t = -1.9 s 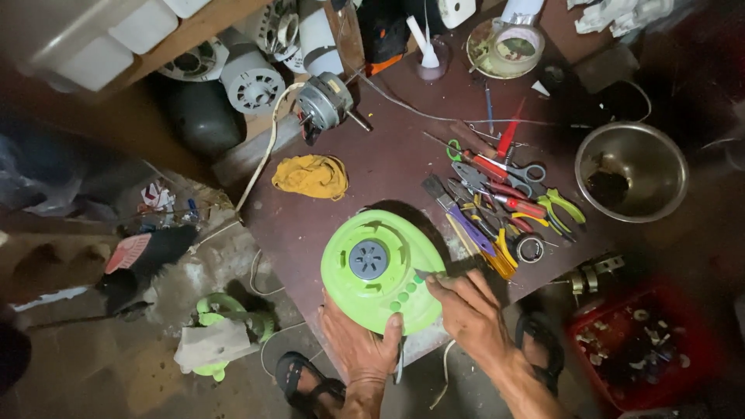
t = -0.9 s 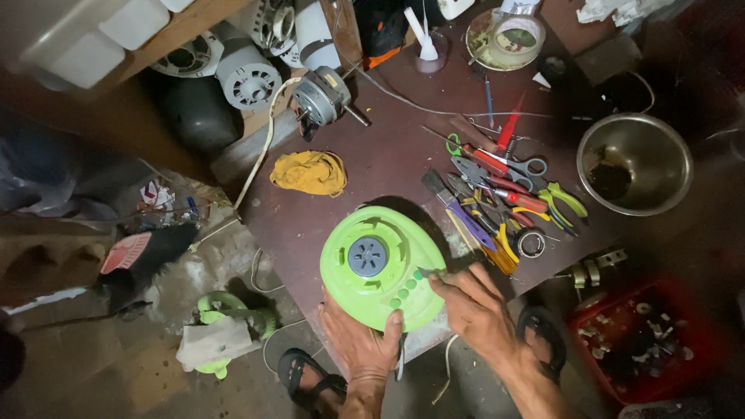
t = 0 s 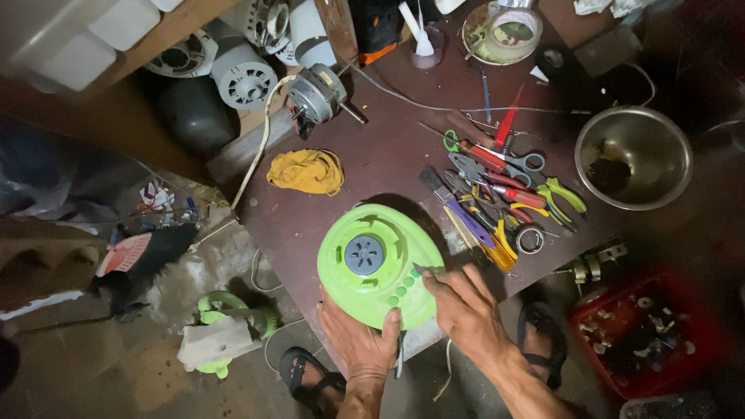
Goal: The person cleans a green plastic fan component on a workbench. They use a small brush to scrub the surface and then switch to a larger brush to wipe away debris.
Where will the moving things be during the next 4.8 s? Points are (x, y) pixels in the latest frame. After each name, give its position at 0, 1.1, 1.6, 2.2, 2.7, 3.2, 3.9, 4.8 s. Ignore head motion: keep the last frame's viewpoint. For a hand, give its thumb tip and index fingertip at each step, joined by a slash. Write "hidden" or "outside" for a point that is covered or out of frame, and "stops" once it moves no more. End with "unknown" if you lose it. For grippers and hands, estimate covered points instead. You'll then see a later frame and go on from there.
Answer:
red-handled scraper blade: (428, 270) (434, 265) (429, 262) (424, 254) (428, 259) (432, 269) (432, 271) (427, 267)
right hand: (435, 281)/(424, 274) (439, 279)/(436, 267) (434, 280)/(433, 265) (437, 264)/(424, 249) (436, 272)/(429, 257) (440, 281)/(436, 270) (439, 285)/(434, 274) (439, 278)/(432, 265)

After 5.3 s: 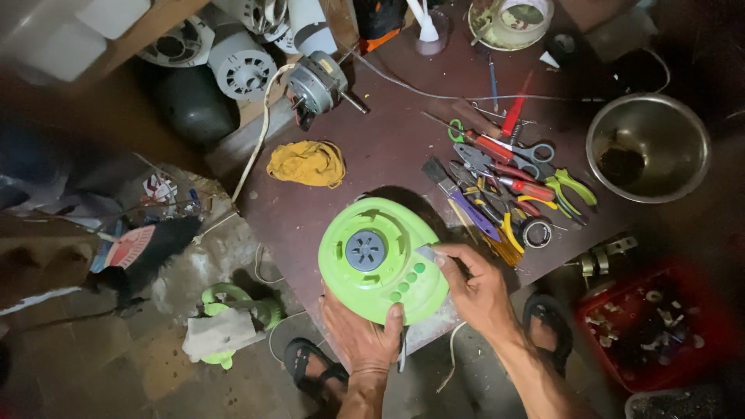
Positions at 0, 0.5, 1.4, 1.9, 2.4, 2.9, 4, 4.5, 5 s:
red-handled scraper blade: (430, 254) (425, 255) (427, 253) (451, 265) (430, 255) (419, 257) (413, 260) (479, 306) (468, 288)
right hand: (442, 263)/(433, 253) (438, 261)/(426, 253) (439, 258)/(427, 249) (436, 257)/(425, 252) (439, 256)/(427, 250) (432, 260)/(419, 255) (441, 260)/(417, 260) (445, 256)/(418, 262) (491, 219)/(484, 201)

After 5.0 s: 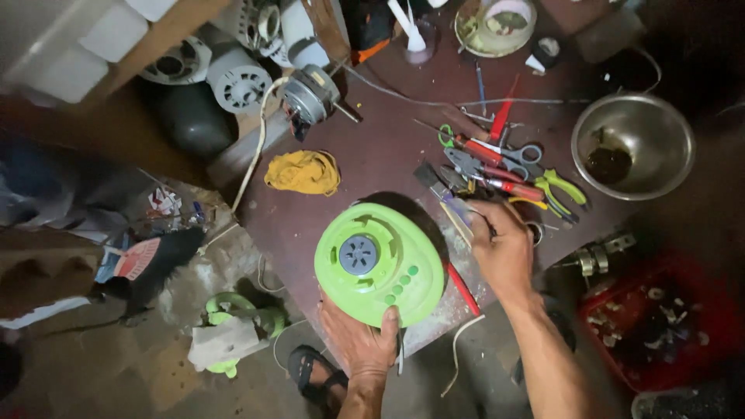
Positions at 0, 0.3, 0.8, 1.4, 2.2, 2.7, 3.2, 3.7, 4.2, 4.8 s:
purple-handled brush: (451, 201) (450, 200) (477, 219) (434, 296) (427, 295) (466, 275) (436, 269) (420, 293) (399, 326) (419, 304)
right hand: (478, 219)/(470, 203) (461, 236)/(474, 229) (490, 237)/(497, 224) (447, 306)/(441, 289) (456, 303)/(438, 299) (479, 273)/(479, 256) (414, 272)/(434, 285) (503, 298)/(478, 281) (394, 313)/(401, 323) (453, 284)/(443, 311)

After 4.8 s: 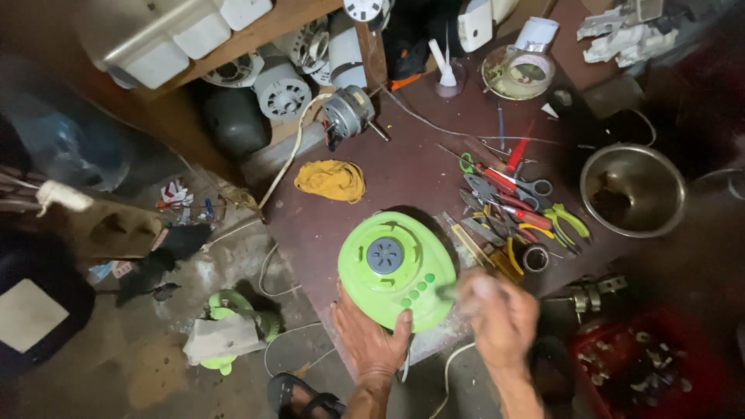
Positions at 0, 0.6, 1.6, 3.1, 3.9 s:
purple-handled brush: (462, 293) (450, 250) stops
pale yellow utility knife: (469, 243) (469, 243) (484, 260) (450, 228) (442, 217)
right hand: (479, 289)/(467, 314) (487, 223)/(503, 200) (500, 283)/(484, 267) (465, 235)/(440, 254) (468, 237)/(446, 253)

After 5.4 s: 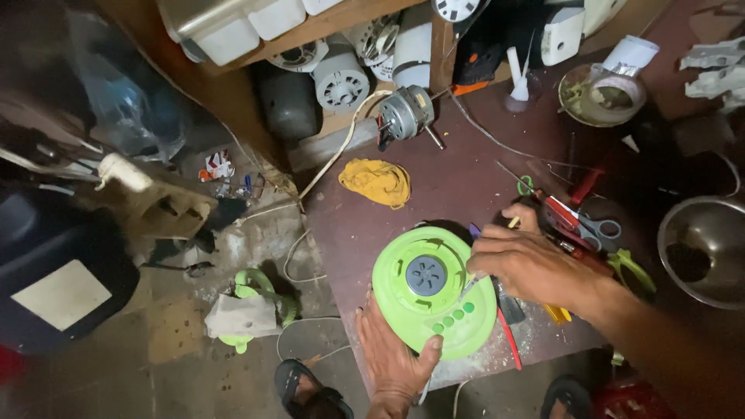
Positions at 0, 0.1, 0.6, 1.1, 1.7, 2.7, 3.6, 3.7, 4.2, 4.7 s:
pale yellow utility knife: (495, 248) (492, 253) (489, 252) (489, 250) (490, 255) (473, 289) (473, 289) (476, 288) (477, 299) (473, 294)
right hand: (499, 268)/(476, 279) (507, 282)/(471, 285) (502, 279)/(472, 283) (503, 286)/(473, 281) (501, 280)/(475, 286) (492, 281)/(469, 286) (499, 273)/(476, 287) (505, 278)/(484, 289) (515, 293)/(494, 300) (508, 302)/(494, 296)

